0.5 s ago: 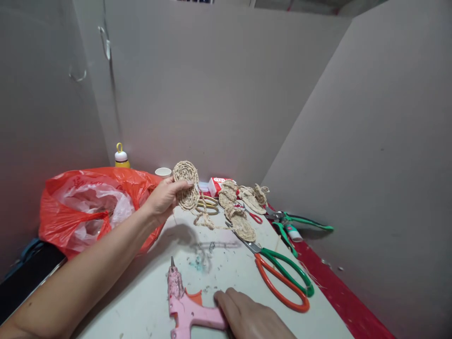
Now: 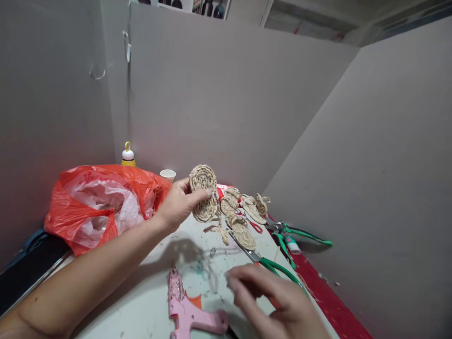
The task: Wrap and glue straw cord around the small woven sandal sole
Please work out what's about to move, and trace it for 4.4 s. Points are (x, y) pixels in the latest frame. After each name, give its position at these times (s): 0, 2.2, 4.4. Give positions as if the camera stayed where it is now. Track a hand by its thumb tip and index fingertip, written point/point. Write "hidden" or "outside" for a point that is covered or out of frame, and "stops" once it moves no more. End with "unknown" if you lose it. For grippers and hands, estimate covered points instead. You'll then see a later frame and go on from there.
woven straw sandal sole with trailing cord: (203, 192) (192, 182) (225, 233)
pink hot glue gun: (186, 311) (365, 243) (294, 276)
left hand: (215, 193)/(210, 191) (204, 182)/(199, 182) (238, 233)/(230, 229)
right hand: (233, 267)/(229, 276) (350, 226)/(314, 229) (272, 271)/(254, 249)

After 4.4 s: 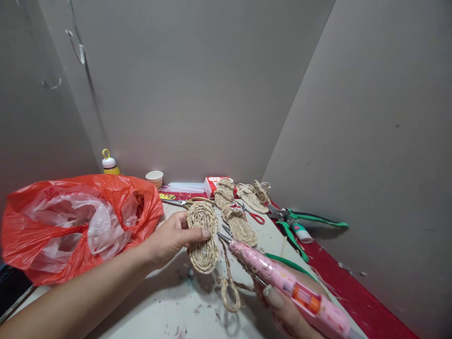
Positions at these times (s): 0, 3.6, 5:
woven straw sandal sole with trailing cord: (202, 236) (217, 257) (206, 233)
left hand: (214, 235)/(210, 230) (236, 256)/(235, 256) (214, 229)/(208, 231)
right hand: (257, 281)/(236, 252) (246, 283)/(237, 287) unknown

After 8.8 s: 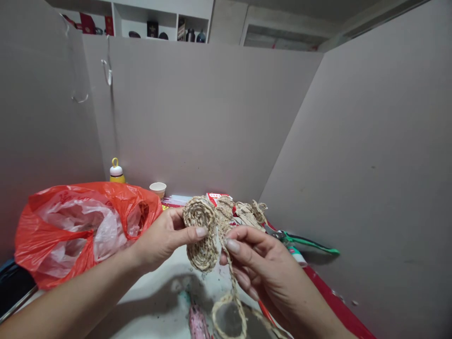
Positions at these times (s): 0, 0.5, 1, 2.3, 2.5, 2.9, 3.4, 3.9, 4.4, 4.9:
woven straw sandal sole with trailing cord: (201, 234) (204, 236) (207, 240) (207, 244) (205, 240) (203, 235) (207, 241) (211, 240) (212, 242) (201, 220)
left hand: (209, 230)/(215, 227) (212, 234)/(217, 226) (217, 238)/(218, 230) (222, 242)/(217, 236) (218, 235)/(213, 233) (211, 230)/(210, 227) (216, 241)/(214, 241) (215, 241)/(213, 240) (219, 240)/(213, 242) (204, 219)/(204, 214)
right hand: (226, 238)/(229, 246) (222, 239)/(226, 250) (223, 240)/(226, 251) (221, 240)/(224, 245) (225, 236)/(229, 245) (218, 251)/(215, 242) (219, 246)/(219, 246) (221, 241)/(219, 246) (224, 242)/(222, 255) (235, 225)/(229, 227)

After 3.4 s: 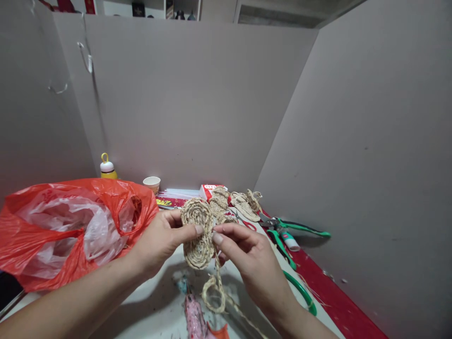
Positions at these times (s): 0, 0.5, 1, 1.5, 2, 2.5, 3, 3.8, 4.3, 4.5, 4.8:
woven straw sandal sole with trailing cord: (198, 233) (202, 232) (203, 234) (191, 211) (193, 217) (187, 218) (187, 219) (192, 223) (190, 225) (191, 229) (192, 233)
left hand: (207, 232)/(205, 232) (206, 232)/(204, 231) (210, 231)/(204, 233) (195, 211)/(195, 205) (208, 227)/(206, 220) (204, 226)/(201, 222) (205, 225)/(203, 219) (207, 234)/(203, 221) (208, 236)/(204, 225) (210, 240)/(206, 228) (209, 245)/(206, 233)
right hand: (210, 237)/(211, 237) (213, 231)/(211, 237) (214, 233)/(213, 245) (226, 214)/(221, 218) (208, 240)/(208, 251) (212, 239)/(212, 245) (215, 246)/(205, 240) (217, 251)/(213, 261) (232, 244)/(232, 251) (215, 256)/(217, 268) (218, 261)/(217, 273)

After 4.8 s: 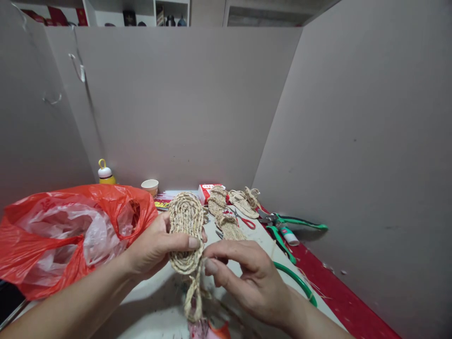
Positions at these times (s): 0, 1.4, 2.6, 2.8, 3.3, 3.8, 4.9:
woven straw sandal sole with trailing cord: (186, 234) (190, 237) (194, 250) (193, 250) (193, 252) (194, 256) (190, 234)
left hand: (202, 244)/(200, 233) (211, 255)/(205, 249) (204, 257)/(205, 255) (199, 257)/(200, 257) (196, 258)/(196, 257) (198, 262)/(197, 261) (196, 239)/(201, 237)
right hand: (212, 259)/(211, 270) (208, 244)/(210, 247) (207, 250)/(210, 250) (203, 250)/(209, 252) (205, 254)/(207, 261) (207, 256)/(201, 265) (207, 239)/(217, 226)

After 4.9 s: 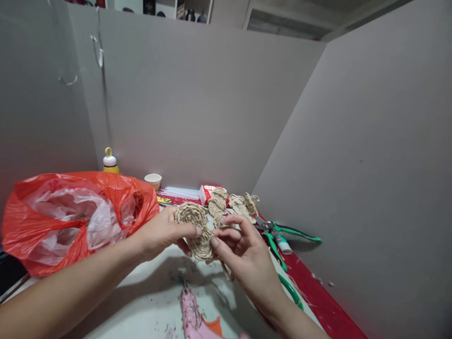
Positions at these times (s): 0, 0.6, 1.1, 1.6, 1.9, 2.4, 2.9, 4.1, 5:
woven straw sandal sole with trailing cord: (195, 231) (227, 210) (192, 221) (179, 218) (176, 236) (170, 248) stops
left hand: (204, 235)/(207, 234) (182, 197)/(173, 203) (199, 211)/(203, 222) (180, 202)/(186, 209) (181, 218)/(181, 217) (215, 201)/(196, 223) (238, 193)/(206, 239) (162, 162)/(154, 190) (158, 162)/(162, 176)
right hand: (213, 237)/(223, 226) (242, 218)/(254, 205) (208, 244)/(196, 223) outside/(353, 294) outside/(285, 321) (251, 236)/(222, 227) (232, 209)/(216, 211) (207, 190)/(213, 210) (179, 162)/(180, 175)

